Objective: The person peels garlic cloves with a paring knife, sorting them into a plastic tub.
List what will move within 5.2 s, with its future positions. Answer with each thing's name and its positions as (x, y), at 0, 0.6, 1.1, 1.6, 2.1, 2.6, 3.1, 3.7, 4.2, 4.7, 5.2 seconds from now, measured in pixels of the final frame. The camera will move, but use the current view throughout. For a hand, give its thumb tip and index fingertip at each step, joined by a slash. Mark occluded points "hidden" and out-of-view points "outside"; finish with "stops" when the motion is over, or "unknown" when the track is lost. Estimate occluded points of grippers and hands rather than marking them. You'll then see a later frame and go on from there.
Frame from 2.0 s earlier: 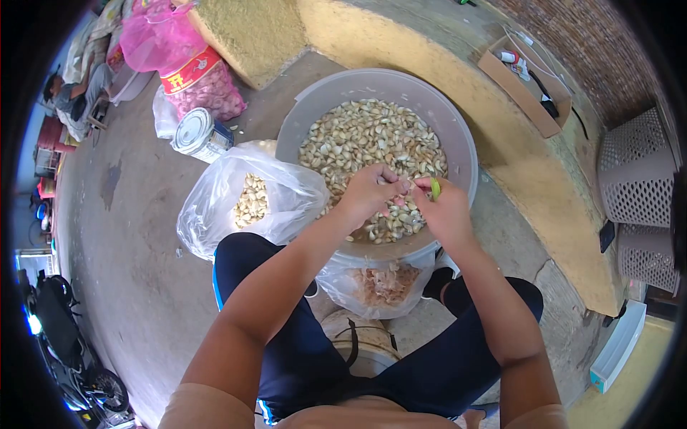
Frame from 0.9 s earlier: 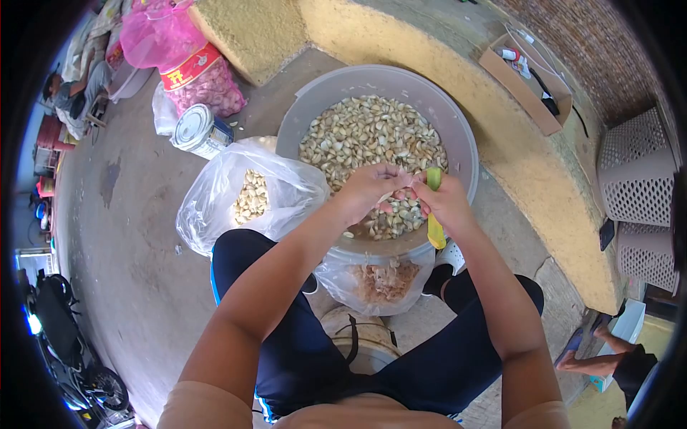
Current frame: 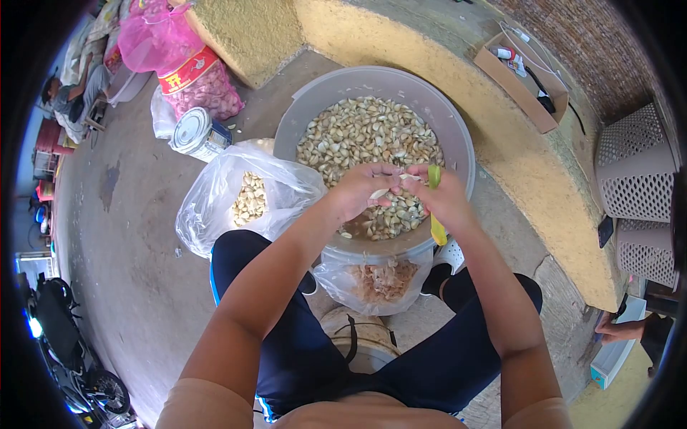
yellow-green paring knife: (436, 206) (434, 208) (436, 208) (432, 209) (430, 208) (428, 211) (429, 203) (427, 206) (427, 188) (421, 187) (424, 205)
right hand: (411, 181)/(412, 179) (419, 174)/(415, 180) (409, 185)/(411, 184) (408, 181)/(407, 181) (405, 186)/(406, 180) (401, 188)/(402, 183) (405, 190)/(408, 181) (404, 189)/(402, 181) (404, 189)/(406, 181) (402, 188)/(404, 182) (399, 191)/(400, 184)

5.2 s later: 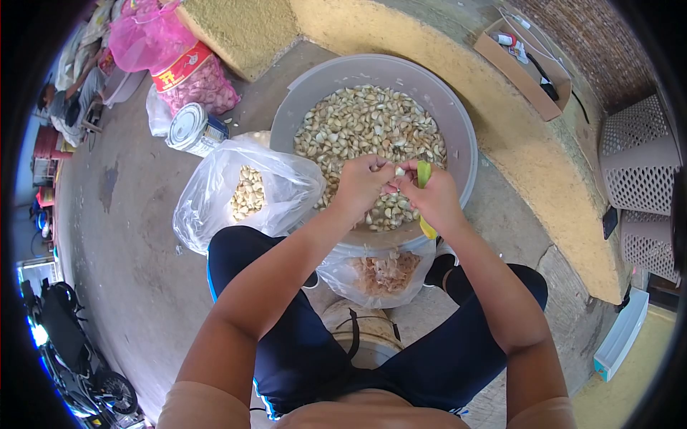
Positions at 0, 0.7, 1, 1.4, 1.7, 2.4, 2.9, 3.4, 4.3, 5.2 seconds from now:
yellow-green paring knife: (425, 195) (400, 238) (412, 227) (433, 208) (437, 206) (434, 208) (435, 209) (439, 208) (429, 213) (433, 211)
garlic clove: (399, 172) (388, 153) (403, 162) (410, 173) (416, 172) (410, 177) stops
left hand: (393, 165)/(394, 169) (381, 147)/(384, 143) (396, 162)/(397, 154) (405, 170)/(404, 170) (409, 174)/(409, 168) (401, 187)/(402, 178) (404, 190)/(401, 181) (405, 182)/(407, 172) (404, 189)/(398, 183) (403, 178)/(399, 174)
right hand: (399, 182)/(400, 174) (398, 253)/(403, 249) (402, 253)/(408, 250) (414, 176)/(407, 171) (425, 167)/(420, 167) (411, 176)/(415, 177) (410, 179)/(409, 190) (419, 166)/(415, 180) stops

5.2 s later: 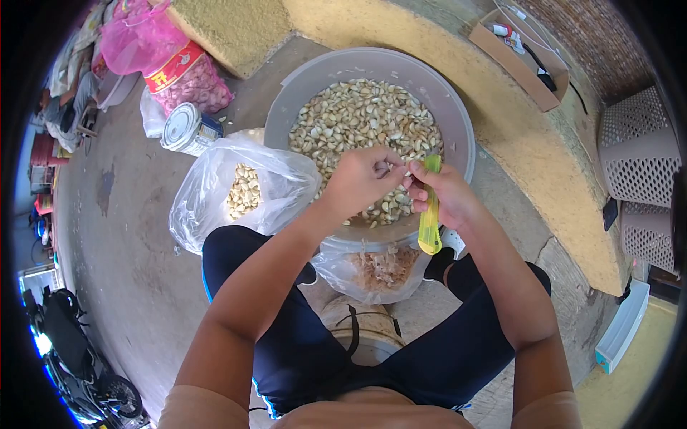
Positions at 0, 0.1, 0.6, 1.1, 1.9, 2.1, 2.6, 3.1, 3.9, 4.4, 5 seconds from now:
yellow-green paring knife: (430, 205) (431, 204) (428, 204) (429, 202) (431, 202) (431, 203) (431, 202) (430, 202) (386, 229) (401, 212) (435, 216)
left hand: (399, 172)/(394, 168) (399, 172)/(394, 168) (399, 177)/(394, 173) (380, 154)/(379, 156) (397, 166)/(395, 165) (399, 168)/(393, 168) (398, 164)/(393, 163) (399, 183)/(394, 178) (390, 164)/(385, 172) (387, 162)/(389, 166) (399, 181)/(411, 176)
right hand: (413, 161)/(407, 173) (414, 161)/(407, 173) (409, 165)/(396, 163) (411, 165)/(397, 156) (406, 172)/(397, 157) (405, 173)/(396, 162) (410, 167)/(402, 162) (413, 163)/(406, 160) (359, 216)/(366, 216) (380, 173)/(375, 182) (415, 188)/(413, 190)

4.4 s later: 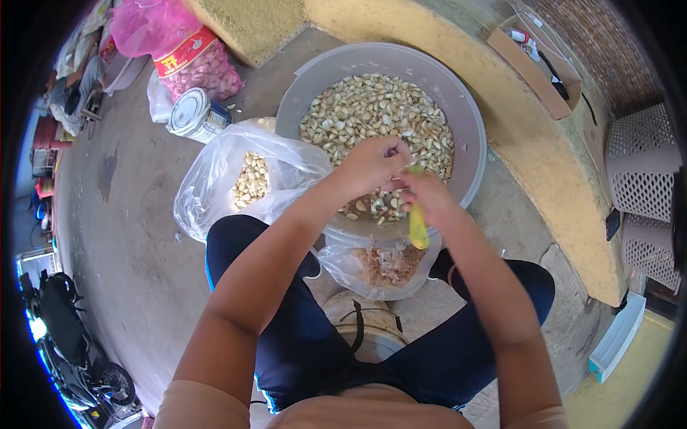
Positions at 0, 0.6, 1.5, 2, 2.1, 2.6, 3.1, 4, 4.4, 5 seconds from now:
yellow-green paring knife: (416, 209) (451, 215) (440, 192) (441, 163) (446, 160) (444, 159) (449, 186) (442, 168) (436, 173) (434, 160)
garlic clove: hidden hidden hidden (420, 157) (413, 150) (417, 157) (419, 163) (421, 168) (415, 177) (421, 164)
left hand: (408, 158)/(408, 162) (419, 178)/(430, 173) (410, 152)/(407, 150) (417, 156)/(411, 150) (418, 156)/(413, 143) (416, 164)/(413, 156) (420, 167)/(419, 161) (418, 165)/(419, 169) (419, 170)/(417, 181) (417, 156)/(423, 163)
right hand: (398, 169)/(391, 177) (433, 185)/(430, 188) (412, 198)/(415, 199) (420, 162)/(424, 160) (425, 157)/(427, 156) (426, 162)/(430, 160) (428, 162)/(430, 161) (421, 174)/(436, 175) (419, 183)/(432, 182) (422, 168)/(438, 172)

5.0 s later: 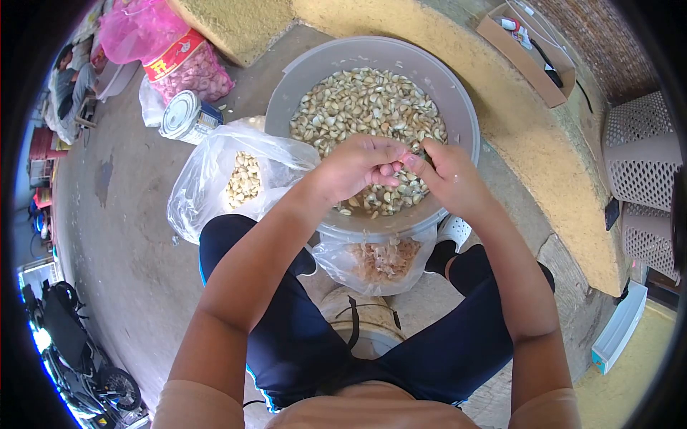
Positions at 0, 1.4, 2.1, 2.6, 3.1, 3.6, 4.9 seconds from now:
yellow-green paring knife: (420, 152) (428, 155) (435, 184) stops
garlic clove: (406, 157) (408, 146) (407, 147) (405, 151) (405, 149) (405, 148) (413, 144)
left hand: (401, 148)/(409, 155) (407, 150)/(403, 149) (398, 149)/(398, 152) (394, 145)/(389, 147) (403, 145)/(399, 140) (397, 138)/(392, 141) (402, 151)/(402, 143)
right hand: (407, 161)/(425, 164) (408, 155)/(415, 137) (405, 152)/(405, 145) (412, 157)/(400, 145) (408, 153)/(404, 144) (408, 154)/(404, 144) (416, 141)/(413, 148)

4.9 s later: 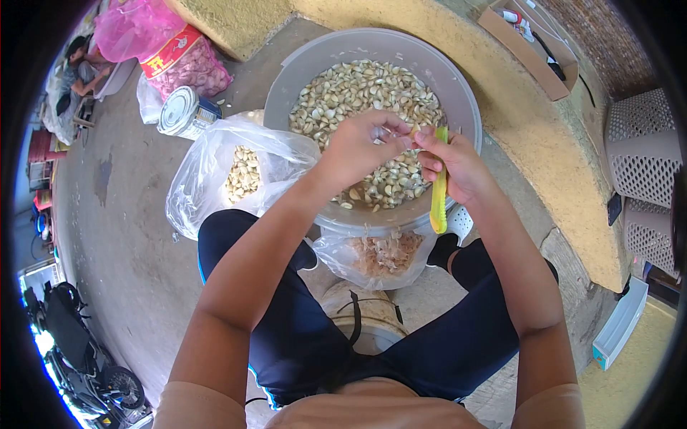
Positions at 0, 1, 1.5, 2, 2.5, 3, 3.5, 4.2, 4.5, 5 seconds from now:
garlic clove: (415, 135) (412, 137) (409, 145) (409, 148) (411, 138) (412, 135) (411, 139) (406, 138) (408, 139) (416, 135)
left hand: (404, 142)/(404, 134) (407, 137)/(403, 137) (403, 152)/(398, 146) (401, 156)/(395, 152) (400, 128)/(399, 138) (406, 148)/(402, 138) (401, 131)/(401, 133) (399, 138)/(398, 135) (393, 133)/(389, 131) (395, 137)/(400, 131)
right hand: (418, 132)/(415, 139) (419, 134)/(414, 140) (414, 141)/(412, 147) (412, 146)/(409, 152) (413, 144)/(410, 140) (415, 143)/(416, 137) (414, 144)/(412, 135) (410, 142)/(410, 140) (413, 142)/(410, 138) (424, 139)/(416, 132)

